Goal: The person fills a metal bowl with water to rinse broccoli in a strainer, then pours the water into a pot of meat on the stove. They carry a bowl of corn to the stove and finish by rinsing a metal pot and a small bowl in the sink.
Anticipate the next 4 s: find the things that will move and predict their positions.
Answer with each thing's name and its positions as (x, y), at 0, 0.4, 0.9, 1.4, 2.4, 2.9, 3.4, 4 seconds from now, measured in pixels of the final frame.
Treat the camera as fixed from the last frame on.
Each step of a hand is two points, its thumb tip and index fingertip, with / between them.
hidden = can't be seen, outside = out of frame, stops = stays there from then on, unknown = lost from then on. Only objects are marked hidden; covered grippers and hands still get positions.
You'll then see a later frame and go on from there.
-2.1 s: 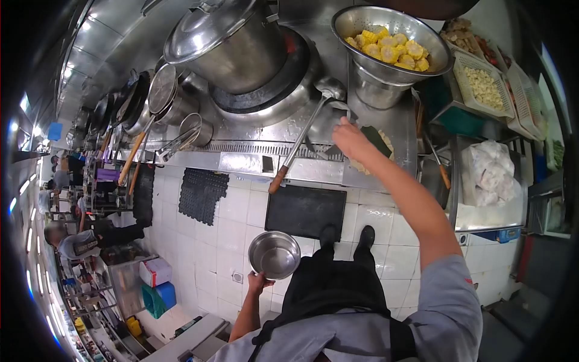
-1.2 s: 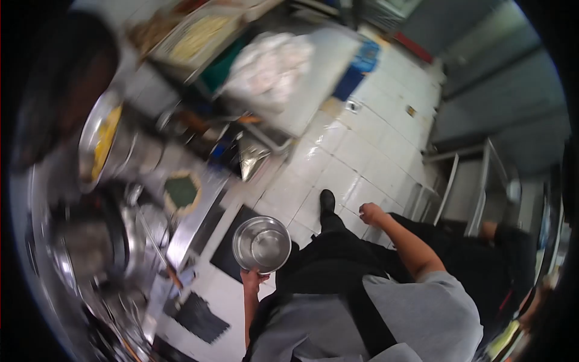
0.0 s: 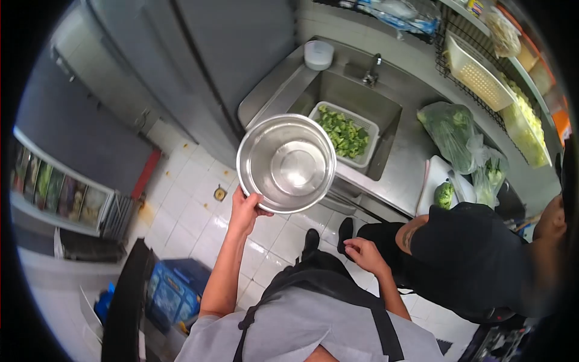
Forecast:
stainless steel bowl: (286, 164) (320, 105) (332, 107) (341, 106) (370, 111) (354, 97) (367, 100) (356, 138)
left hand: (258, 193)/(256, 179) (297, 120)/(296, 117) (315, 111)/(311, 111) (325, 108)/(322, 109) (350, 94)/(348, 90) (336, 93)/(337, 96) (387, 81)/(386, 82) (365, 46)/(373, 54)
right hand: (348, 250)/(346, 243) (354, 192)/(356, 183) (369, 103)/(373, 101) (370, 101)/(369, 97) (351, 103)/(353, 103) (338, 106)/(342, 113) (363, 102)/(366, 105) (385, 149)/(381, 147)

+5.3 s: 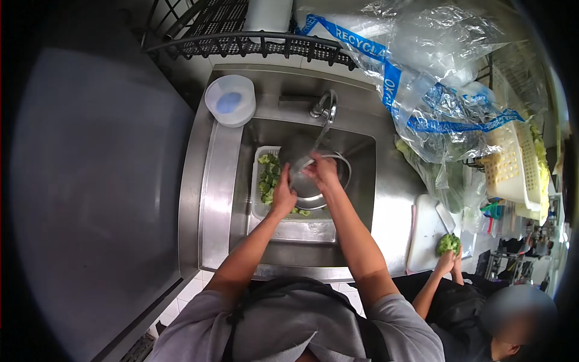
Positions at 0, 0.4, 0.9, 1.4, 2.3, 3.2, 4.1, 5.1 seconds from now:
stainless steel bowl: (315, 172) (306, 170) (307, 169) (304, 187) (310, 221) (302, 171) (306, 177) (319, 186)
left hand: (292, 188)/(287, 164) (285, 189)/(286, 180) (282, 188)/(281, 176) (274, 201)/(269, 173) (331, 128)/(330, 129) (283, 192)/(281, 180) (280, 185)/(280, 186) (240, 182)/(237, 161)
right hand: (313, 153)/(308, 155) (302, 136)/(297, 137) (283, 188)/(279, 189) (291, 200)/(287, 189) (349, 225)/(337, 229) (306, 131)/(304, 136) (307, 211)/(309, 208) (336, 189)/(341, 188)

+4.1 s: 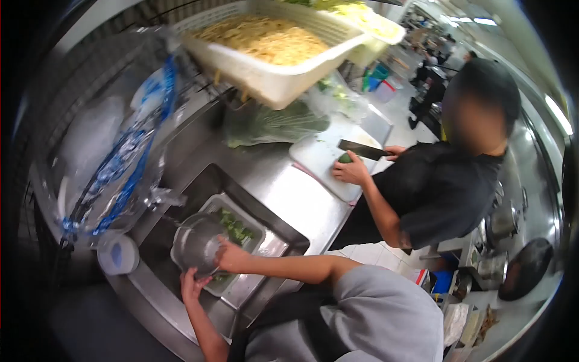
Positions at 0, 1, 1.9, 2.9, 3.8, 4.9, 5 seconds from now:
stainless steel bowl: (199, 245) (209, 243) (190, 232) (190, 231) (192, 229) stops
white plastic strainer basket of broccoli: (226, 241) (226, 241) (216, 249) (226, 258) stops
left hand: (194, 269)/(198, 267) (176, 294)/(158, 285) (232, 281)/(230, 281) (202, 253)/(203, 251) (206, 251)/(198, 248) (188, 278)/(178, 273) (179, 290)/(163, 285)
right hand: (222, 265)/(222, 262) (217, 233)/(222, 226) (213, 257)/(210, 253) (214, 254)/(208, 251) (294, 256)/(294, 255) (214, 240)/(214, 243) (215, 242)/(214, 243)

